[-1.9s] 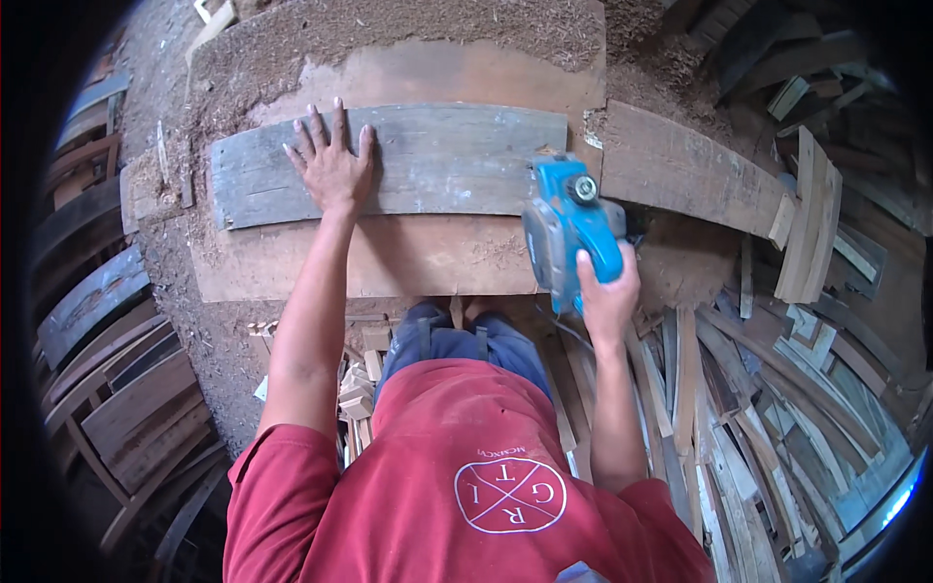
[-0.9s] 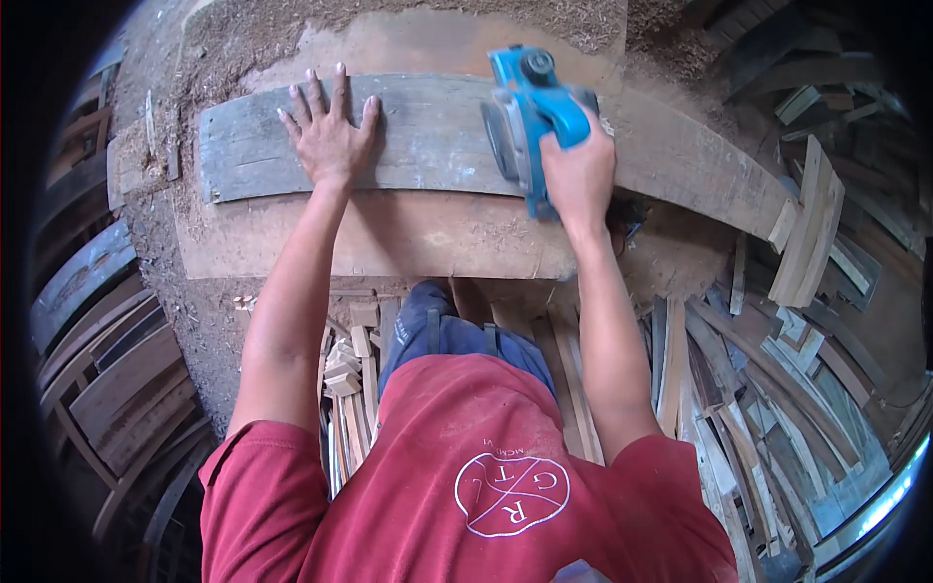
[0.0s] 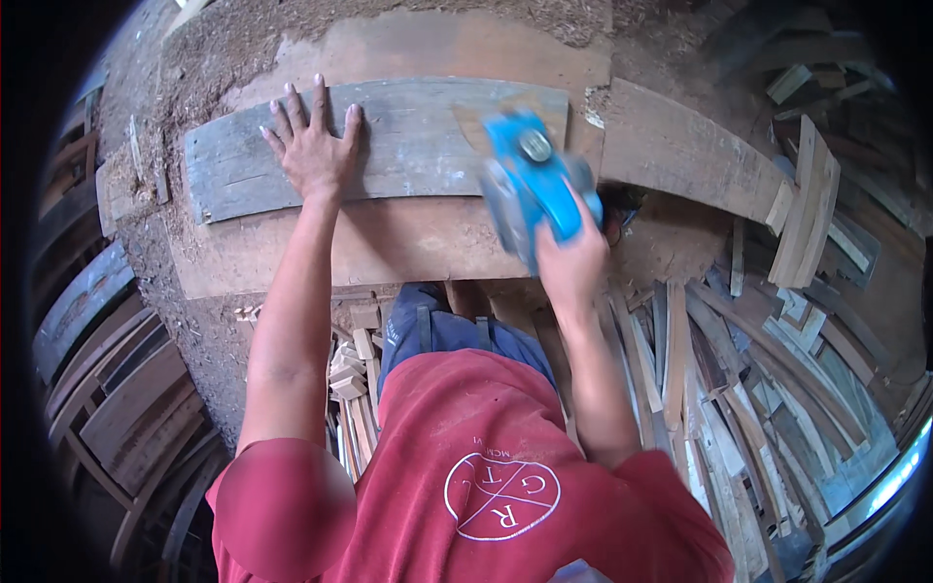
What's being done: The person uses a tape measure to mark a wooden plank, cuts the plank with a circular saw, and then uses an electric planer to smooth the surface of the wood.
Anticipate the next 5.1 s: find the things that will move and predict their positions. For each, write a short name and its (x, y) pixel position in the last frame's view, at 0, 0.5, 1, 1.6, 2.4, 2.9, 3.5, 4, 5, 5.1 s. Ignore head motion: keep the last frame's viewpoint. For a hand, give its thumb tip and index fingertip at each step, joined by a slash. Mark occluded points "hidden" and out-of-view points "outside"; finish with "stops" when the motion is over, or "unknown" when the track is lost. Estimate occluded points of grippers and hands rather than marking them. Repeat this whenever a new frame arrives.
blue electric planer: (534, 187) (563, 145) (557, 118) (520, 110) (503, 198) (471, 164) (457, 184) (422, 145) (318, 106) (322, 129)
right hand: (547, 221)/(567, 179) (579, 163)/(595, 136) (575, 130)/(587, 107) (538, 115)/(550, 93) (509, 228)/(525, 177) (482, 202)/(496, 152) (471, 226)/(484, 174) (438, 168)/(452, 118) (324, 125)/(339, 75) (335, 159)/(348, 105)

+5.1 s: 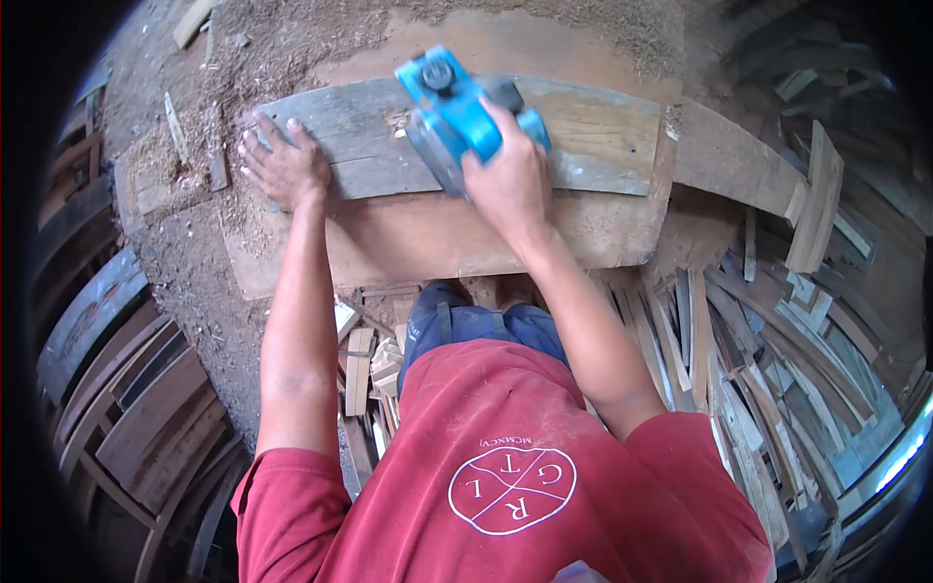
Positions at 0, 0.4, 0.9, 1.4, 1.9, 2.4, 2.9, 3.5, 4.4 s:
blue electric planer: (459, 120) (437, 124) (435, 161) (434, 194) (379, 154) (336, 131) (292, 130) (258, 139) (502, 267)
left hand: (297, 118)/(258, 110) (300, 118)/(261, 110) (300, 119)/(261, 111) (278, 124)/(246, 107) (271, 130)/(243, 111) (272, 135)/(257, 116) (291, 198)/(286, 194) (280, 233)/(297, 201) (400, 144)/(406, 109)
right hand: (473, 152)/(489, 100) (445, 157)/(460, 105) (445, 201)/(455, 148) (453, 226)/(456, 173) (403, 187)/(401, 135) (352, 157)/(359, 106) (305, 145)/(309, 98) (267, 161)/(271, 117) (507, 307)/(525, 291)

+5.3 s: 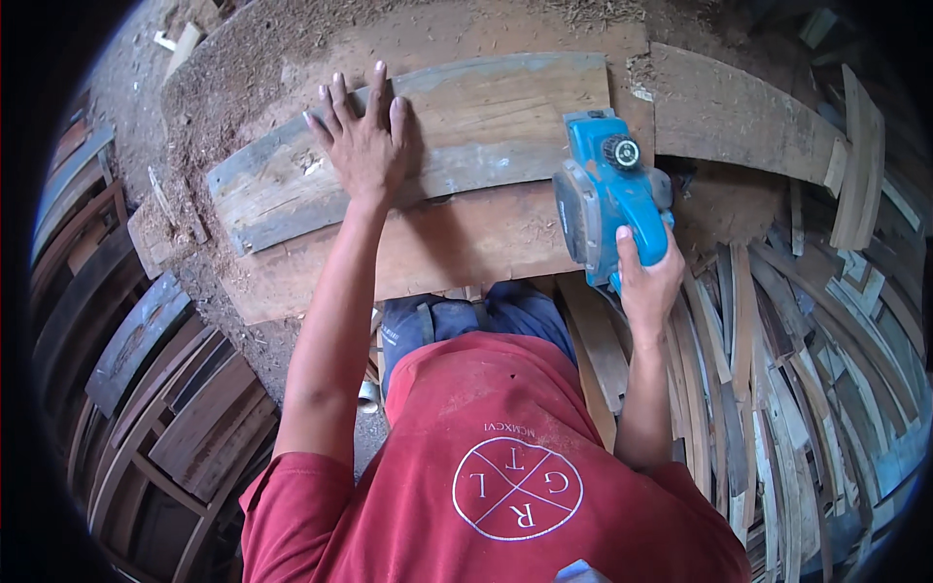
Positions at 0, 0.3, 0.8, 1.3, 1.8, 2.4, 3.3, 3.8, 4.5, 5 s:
blue electric planer: (612, 195) (612, 105) (583, 176) (547, 178) (480, 143) (415, 132) (299, 125) (664, 229) (725, 135) (742, 148)
wide weathered gray wooden plank: (411, 137) (411, 137) (411, 137) (411, 137) (411, 137) (411, 137) (411, 137) (411, 137) (411, 137) (367, 145)
right hand: (623, 227)/(629, 233) (637, 116)/(662, 101) (589, 208)/(613, 165) (563, 207)/(580, 159) (512, 169)/(524, 116) (451, 152)/(459, 98) (317, 153)/(348, 117) (670, 255)/(690, 252) (731, 105)/(732, 92) (547, 126)/(543, 95)

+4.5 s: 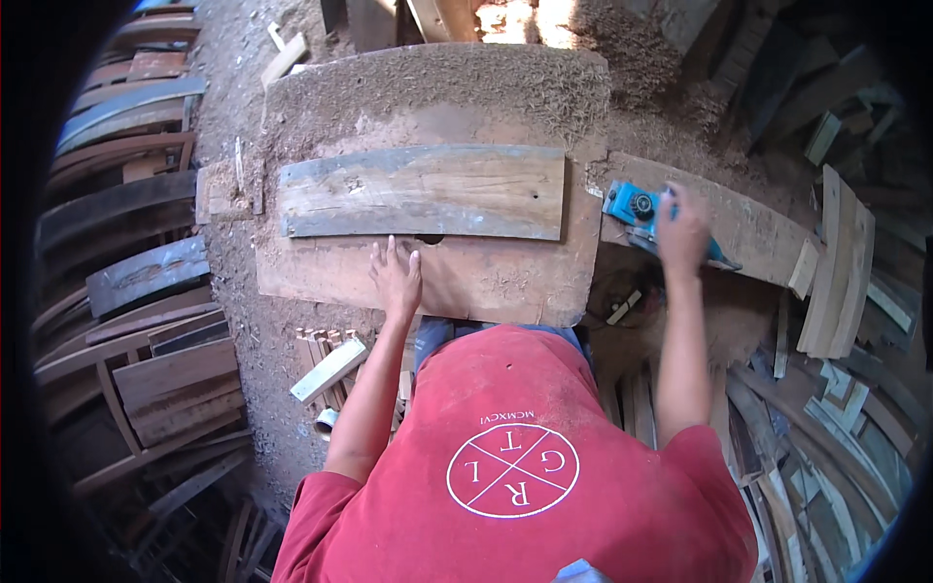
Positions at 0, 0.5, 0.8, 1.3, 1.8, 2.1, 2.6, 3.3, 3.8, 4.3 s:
wide weathered gray wooden plank: (421, 191) (397, 195) (388, 192) (386, 232) (309, 237) (259, 267) (248, 274) (262, 271) (265, 271) (267, 263)
left hand: (418, 253)/(390, 234) (428, 226)/(426, 228) (415, 228)/(425, 231) (439, 275)/(449, 273) (277, 325)/(278, 305) (219, 380)/(220, 345) (212, 391)/(213, 344) (228, 377)/(227, 342) (231, 378)/(226, 344) (235, 371)/(231, 340)
right hand: (666, 197)/(669, 187) (517, 206)/(524, 186) (509, 167)/(527, 134) (497, 243)/(520, 232) (388, 264)/(345, 205) (315, 328)/(257, 256) (302, 334)/(239, 258) (321, 317)/(270, 257) (327, 316)/(276, 255) (331, 314)/(276, 238)

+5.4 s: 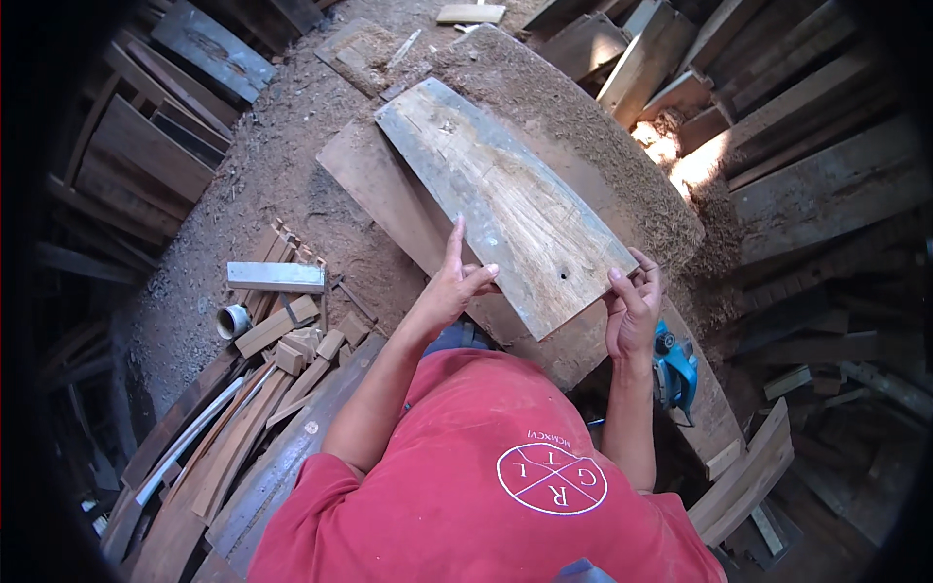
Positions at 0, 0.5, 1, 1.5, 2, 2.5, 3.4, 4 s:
blue electric planer: (675, 367) (675, 367) (675, 367) (675, 367) (675, 367) (675, 367) (624, 383) (635, 277)
wide weathered gray wooden plank: (500, 201) (488, 204) (486, 204) (503, 196) (526, 200) (516, 207) (538, 211) (538, 211)
left hand: (494, 263)/(456, 222) (478, 241)/(463, 204) (495, 225)/(493, 195) (410, 136)/(408, 161) (413, 183)/(418, 175) (446, 191)/(421, 177) (521, 190)/(519, 153) (531, 202)/(528, 160)
right hand: (615, 271)/(630, 248) (596, 287)/(609, 276) (590, 297)/(603, 286) (599, 293)/(625, 262) (586, 306)/(604, 276) (606, 337)/(629, 328) (631, 392)/(631, 399) (641, 274)/(650, 282)

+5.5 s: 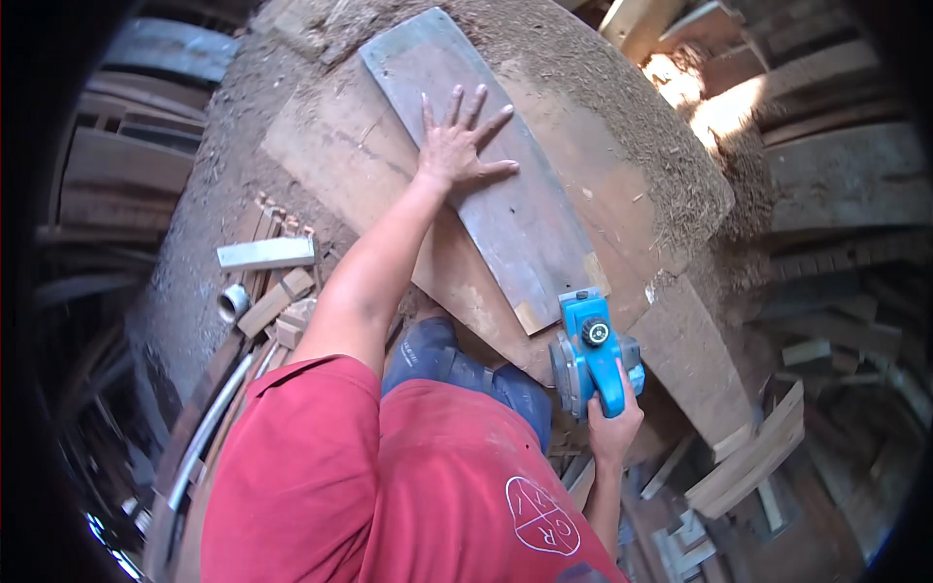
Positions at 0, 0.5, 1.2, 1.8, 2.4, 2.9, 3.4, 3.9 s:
blue electric planer: (593, 357) (609, 295) (466, 42) (606, 303) (468, 66) (610, 301) (459, 58) (541, 177)
left hand: (514, 168)/(511, 109) (445, 142)/(387, 141) (454, 146)/(406, 138) (442, 150)/(401, 145) (444, 149)/(402, 144) (442, 150)/(401, 144) (444, 152)/(402, 146) (436, 150)/(394, 146)
right hand: (596, 387)/(617, 353) (626, 332)/(634, 289) (469, 17)/(482, 5) (625, 346)/(632, 301) (458, 21)/(452, 7) (629, 341)/(637, 298) (457, 16)/(452, 6) (568, 189)/(568, 164)

